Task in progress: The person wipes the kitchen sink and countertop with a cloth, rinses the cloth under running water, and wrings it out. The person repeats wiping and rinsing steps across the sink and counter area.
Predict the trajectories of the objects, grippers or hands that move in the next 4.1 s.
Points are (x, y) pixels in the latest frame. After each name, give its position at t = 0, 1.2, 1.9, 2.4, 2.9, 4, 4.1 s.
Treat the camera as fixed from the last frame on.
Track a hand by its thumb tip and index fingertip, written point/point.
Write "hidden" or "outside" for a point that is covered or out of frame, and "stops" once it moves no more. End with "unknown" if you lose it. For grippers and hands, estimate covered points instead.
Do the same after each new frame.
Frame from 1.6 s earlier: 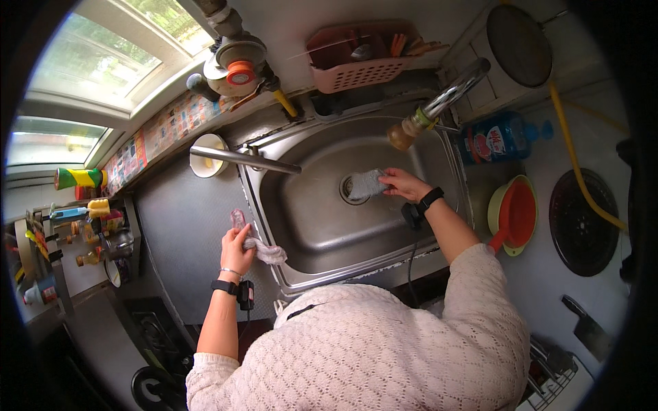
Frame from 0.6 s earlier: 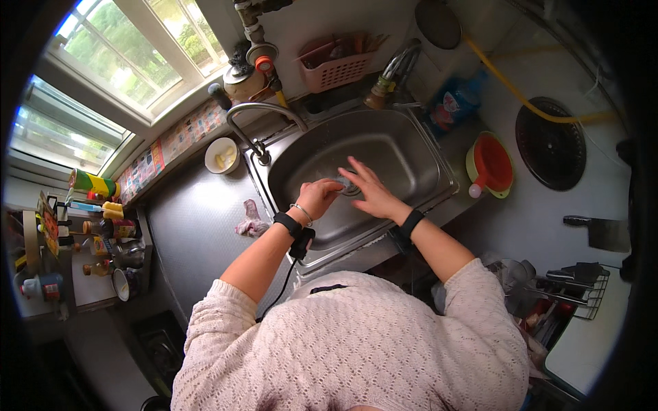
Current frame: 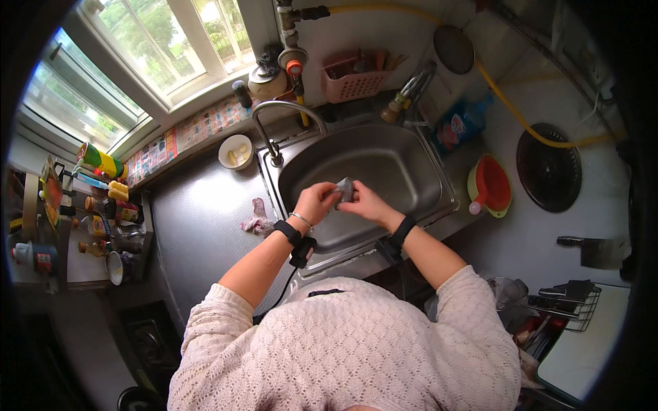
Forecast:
gray mesh scrubbing cloth: (344, 190) (358, 156) (356, 156) (351, 165) (372, 161) (389, 92) (397, 81)
left hand: (337, 196)/(334, 189) (319, 211)/(318, 203) (326, 210)/(324, 203) (328, 177)/(322, 172) (367, 159)/(367, 155) (323, 187)/(321, 183) (319, 187)/(318, 184)
right hand: (340, 205)/(342, 191) (363, 146)/(362, 147) (370, 137)/(363, 138) (365, 141)/(358, 148) (370, 157)/(365, 157) (405, 83)/(402, 84) (419, 73)/(414, 71)

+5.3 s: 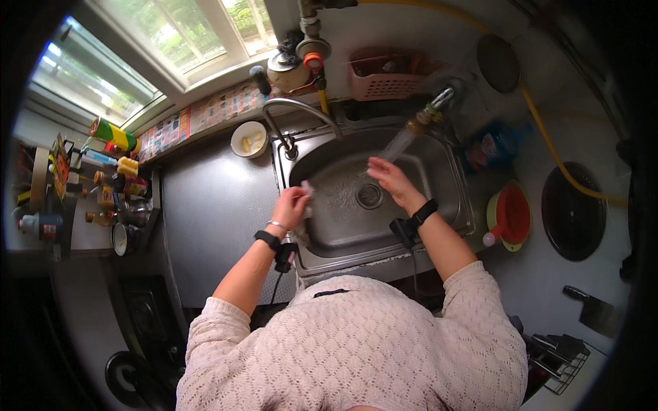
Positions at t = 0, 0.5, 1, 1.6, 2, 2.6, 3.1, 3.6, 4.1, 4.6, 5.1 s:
pink and white dishcloth: (306, 197) (368, 172) (415, 164) (385, 200) (347, 159) (300, 213) (382, 237) (384, 170) (374, 161) (366, 159) (376, 166)
left hand: (305, 197)/(303, 193) (363, 178)/(361, 165) (324, 195)/(323, 190) (316, 202)/(315, 196) (291, 210)/(291, 205) (277, 213)/(277, 208) (304, 207)/(304, 200) (353, 178)/(353, 166) (362, 173)/(361, 164) (358, 155)/(357, 150) (381, 192)/(379, 159)
right hand: (368, 169)/(369, 156) (388, 159)/(385, 158) (428, 164)/(423, 157) (387, 181)/(382, 182) (350, 148)/(347, 149) (296, 215)/(296, 223) (416, 241)/(415, 240) (405, 161)/(396, 159) (390, 155)/(379, 153) (377, 164)/(375, 156) (391, 157)/(383, 155)

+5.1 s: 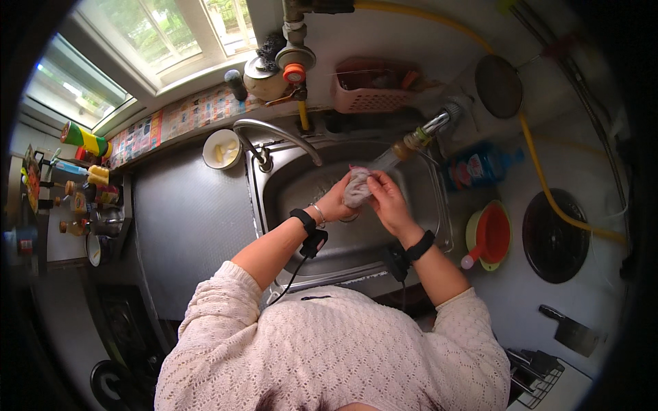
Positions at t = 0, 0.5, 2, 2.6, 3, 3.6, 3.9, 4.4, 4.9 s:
pink and white dishcloth: (357, 187) (360, 189) (328, 229) (334, 231) (321, 225) (327, 232) (321, 225) (318, 215) (325, 216)
left hand: (360, 210)/(359, 175) (357, 195)/(358, 180) (323, 237)/(333, 207) (323, 235)/(342, 215) (316, 226)/(313, 219) (320, 231)/(331, 218) (314, 226)/(313, 220) (318, 220)/(313, 217) (323, 221)/(319, 209)
right hand: (373, 178)/(364, 174) (412, 165)/(414, 166) (327, 245)/(327, 236) (327, 243)/(336, 243) (323, 234)/(322, 231) (316, 251)/(328, 247) (322, 233)/(321, 230) (323, 222)/(321, 217) (323, 229)/(326, 205)

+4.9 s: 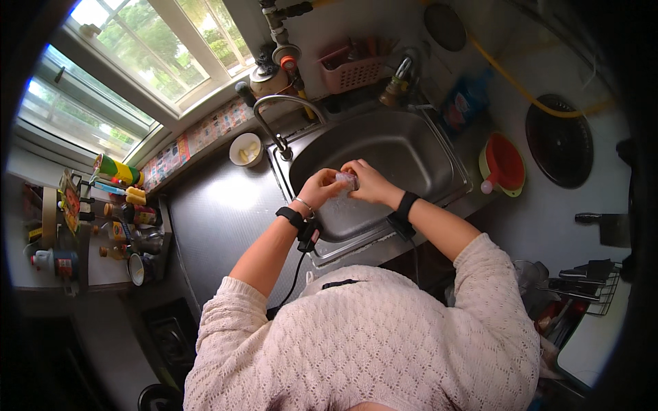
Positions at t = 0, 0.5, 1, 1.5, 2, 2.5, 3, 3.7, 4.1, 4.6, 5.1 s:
pink and white dishcloth: (347, 181) (352, 180) (340, 180) (334, 201) (334, 184) (278, 225) (262, 222) (285, 199) (333, 241) (363, 238) (351, 200)
left hand: (345, 184)/(340, 177) (338, 179)/(339, 173) (317, 170)/(315, 170) (319, 179)/(317, 177) (326, 180)/(331, 180) (271, 214)/(269, 206) (248, 263)/(245, 259) (266, 250)/(263, 244) (306, 234)/(303, 223) (343, 243)/(340, 232) (332, 215)/(333, 202)
right hand: (348, 193)/(345, 171) (351, 189)/(348, 173) (354, 200)/(353, 189) (346, 201)/(348, 195) (345, 181)/(339, 174) (284, 227)/(277, 218) (259, 233)/(247, 219) (302, 222)/(301, 207) (357, 246)/(352, 239) (378, 233)/(380, 222) (364, 193)/(360, 183)

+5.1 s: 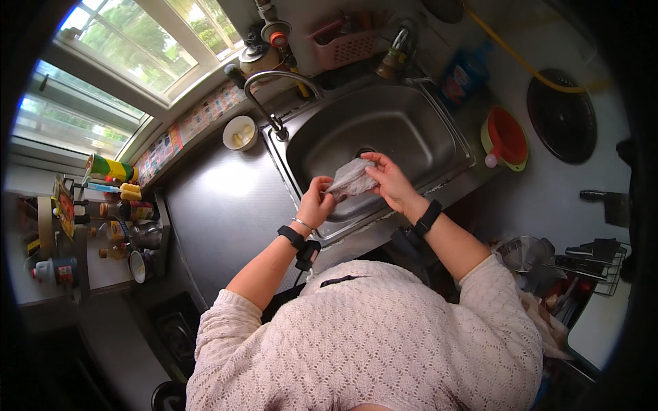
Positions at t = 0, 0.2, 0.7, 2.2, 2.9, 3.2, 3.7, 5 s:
pink and white dishcloth: (353, 178) (345, 184) (321, 176) (281, 89) stops
left hand: (333, 195)/(333, 181) (337, 205)/(328, 181) (310, 173)/(315, 176) (307, 206)/(308, 202) (340, 130)/(339, 127) (345, 118)/(340, 113) (351, 106)/(363, 114) (355, 134)/(349, 127)
right hand: (366, 170)/(361, 160) (363, 163)/(357, 156) (334, 192)/(336, 182) (317, 135)/(306, 115) (426, 86)/(428, 74) (415, 100)/(415, 88) (367, 103)/(358, 107) (425, 83)/(419, 87)

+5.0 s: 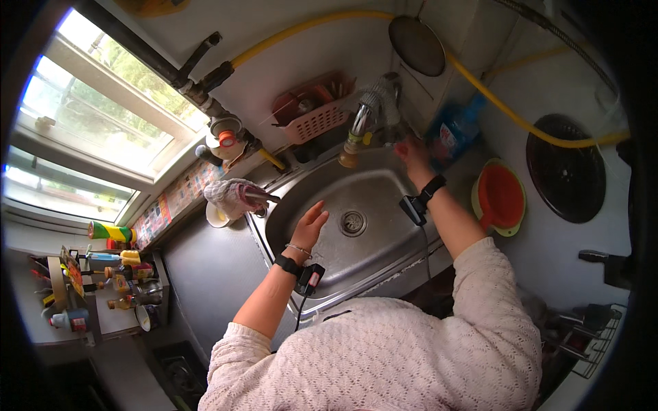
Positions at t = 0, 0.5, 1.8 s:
left hand: (325, 213)/(322, 201) (316, 212)/(323, 209) (394, 316)/(397, 289)
right hand: (403, 138)/(397, 142) (380, 192)/(375, 193) (490, 377)/(489, 377)

